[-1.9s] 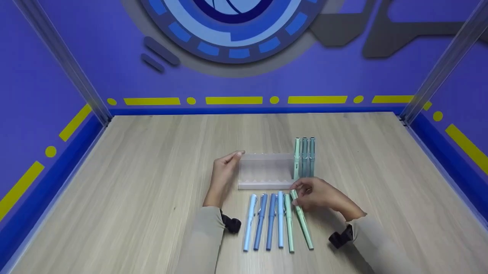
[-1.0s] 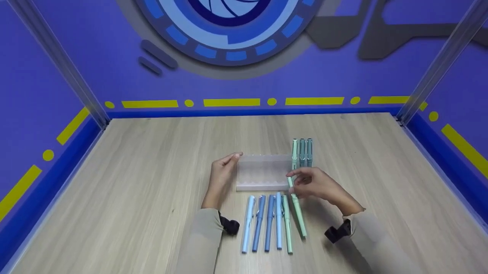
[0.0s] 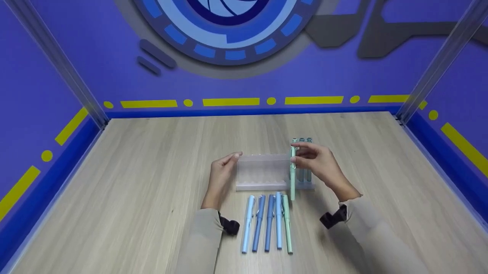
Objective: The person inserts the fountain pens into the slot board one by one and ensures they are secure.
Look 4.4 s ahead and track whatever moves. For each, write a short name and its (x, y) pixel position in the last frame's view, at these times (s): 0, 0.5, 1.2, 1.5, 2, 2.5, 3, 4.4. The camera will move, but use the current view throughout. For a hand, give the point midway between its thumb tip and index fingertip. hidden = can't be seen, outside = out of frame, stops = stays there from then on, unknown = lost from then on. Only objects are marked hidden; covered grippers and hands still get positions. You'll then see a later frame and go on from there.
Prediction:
light green fountain pen: (293, 172) (293, 163) (289, 160) stops
right hand: (294, 155) (297, 146) (294, 146) (293, 147) (291, 150) (291, 151) (290, 149) (290, 145)

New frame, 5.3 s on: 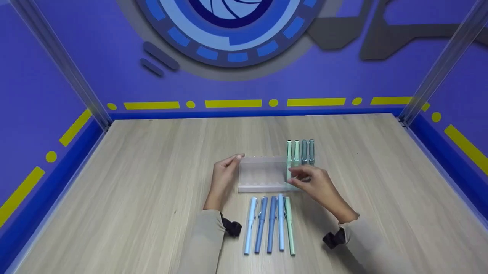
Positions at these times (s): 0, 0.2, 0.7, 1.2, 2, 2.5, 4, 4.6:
light green fountain pen: (291, 225) (291, 225) (291, 225) (290, 225) (295, 227) (298, 226) (289, 182) (287, 165)
right hand: (292, 179) (291, 188) (289, 202) (286, 204) (288, 207) (290, 206) (290, 162) (292, 149)

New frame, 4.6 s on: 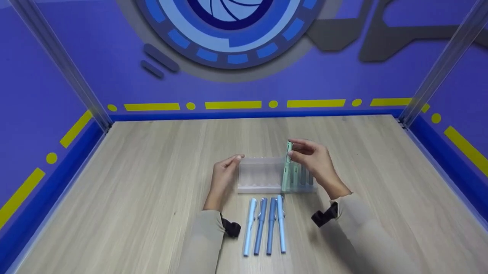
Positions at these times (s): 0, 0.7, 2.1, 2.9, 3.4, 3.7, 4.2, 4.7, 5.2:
right hand: (292, 150) (290, 149) (285, 153) (283, 151) (282, 151) (282, 150) (286, 148) (287, 165) (287, 193)

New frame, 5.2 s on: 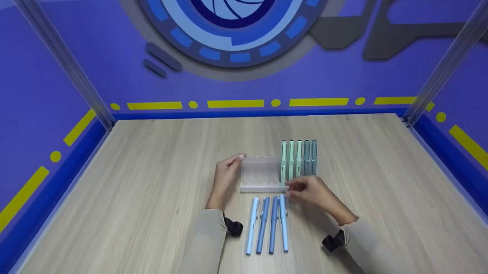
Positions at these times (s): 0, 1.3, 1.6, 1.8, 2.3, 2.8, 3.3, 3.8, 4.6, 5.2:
light blue fountain pen: (284, 222) (284, 222) (284, 223) (284, 223) (284, 224) (287, 224) (293, 222) (297, 220) (291, 207) (286, 189)
right hand: (290, 192) (286, 203) (286, 204) (285, 205) (283, 206) (280, 204) (279, 205) (282, 204) (281, 188) (283, 171)

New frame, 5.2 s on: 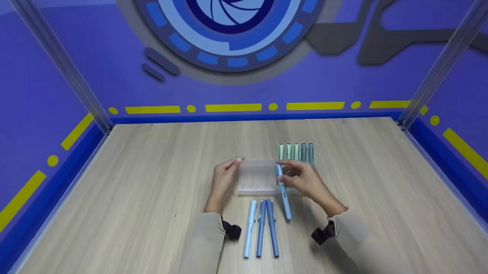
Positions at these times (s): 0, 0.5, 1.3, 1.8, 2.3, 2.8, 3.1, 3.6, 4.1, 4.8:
light blue fountain pen: (284, 192) (280, 174) (278, 167) (276, 169) (274, 168) stops
right hand: (280, 174) (282, 159) (283, 155) (279, 158) (278, 158) (277, 155) (276, 153) (276, 152) (275, 152) (269, 167)

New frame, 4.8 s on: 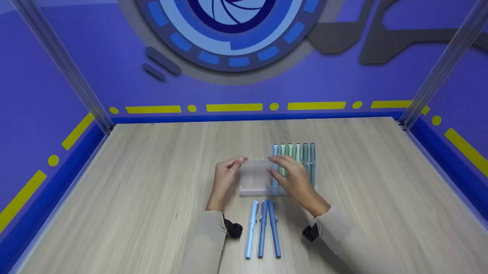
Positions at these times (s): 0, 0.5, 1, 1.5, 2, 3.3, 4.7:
light blue fountain pen: (252, 229) (252, 229) (252, 229) (252, 229) (252, 230) (261, 227) (263, 213)
right hand: (270, 167) (263, 192) (258, 205) (256, 209) (254, 211) (251, 211) (255, 194)

